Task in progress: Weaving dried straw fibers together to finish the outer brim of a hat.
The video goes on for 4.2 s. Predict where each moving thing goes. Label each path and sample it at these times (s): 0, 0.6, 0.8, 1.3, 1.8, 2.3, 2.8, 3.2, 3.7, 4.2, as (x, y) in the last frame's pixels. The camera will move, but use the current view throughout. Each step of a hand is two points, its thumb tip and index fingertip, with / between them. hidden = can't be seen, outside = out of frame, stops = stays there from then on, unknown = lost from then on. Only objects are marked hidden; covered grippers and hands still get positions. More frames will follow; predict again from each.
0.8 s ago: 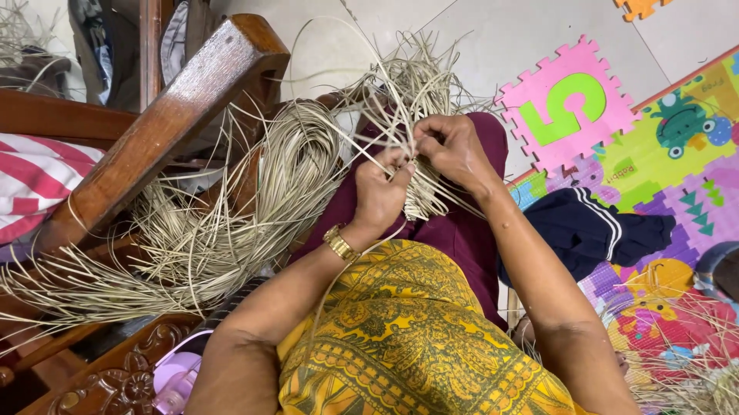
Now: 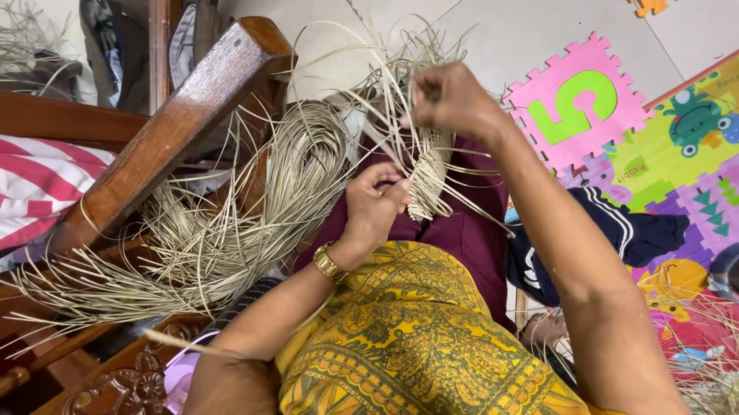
partly woven straw hat: (427, 167) (423, 175) (416, 175) (413, 174) (416, 166) stops
left hand: (408, 187)/(403, 172) (400, 183)/(405, 178) (393, 177)/(400, 173) (387, 175)/(392, 173) (391, 174)/(398, 173) (394, 174)/(400, 171) (393, 168)/(402, 170) (396, 163)/(399, 166) (404, 165)/(406, 167) (399, 161)/(406, 171)
right hand: (409, 121)/(427, 113) (418, 185)/(418, 155) (413, 172)/(410, 149) (406, 163)/(397, 148) (409, 171)/(396, 176) (396, 126)/(391, 119) (412, 176)/(406, 178) (392, 164)/(399, 160) (394, 158)/(401, 158) (413, 164)/(414, 175)

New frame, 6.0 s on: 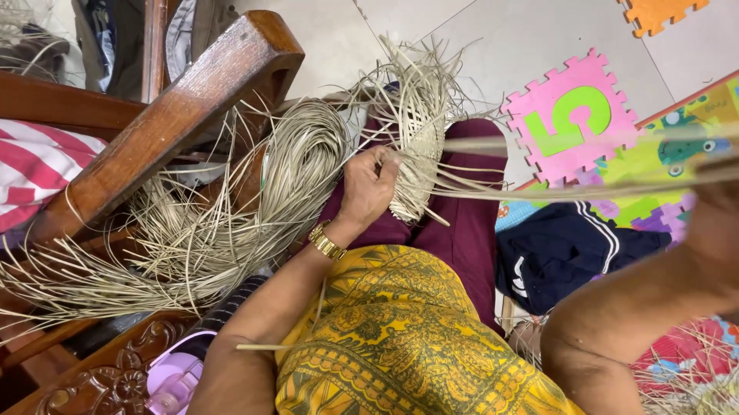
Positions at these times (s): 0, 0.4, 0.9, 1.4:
left hand: (397, 163)/(394, 178) (393, 159)/(396, 174) (400, 149)/(401, 154) (369, 117)/(359, 117)
right hand: (714, 178)/(721, 168) (430, 143)/(431, 142) (400, 186)/(423, 168) (408, 184)/(417, 179)

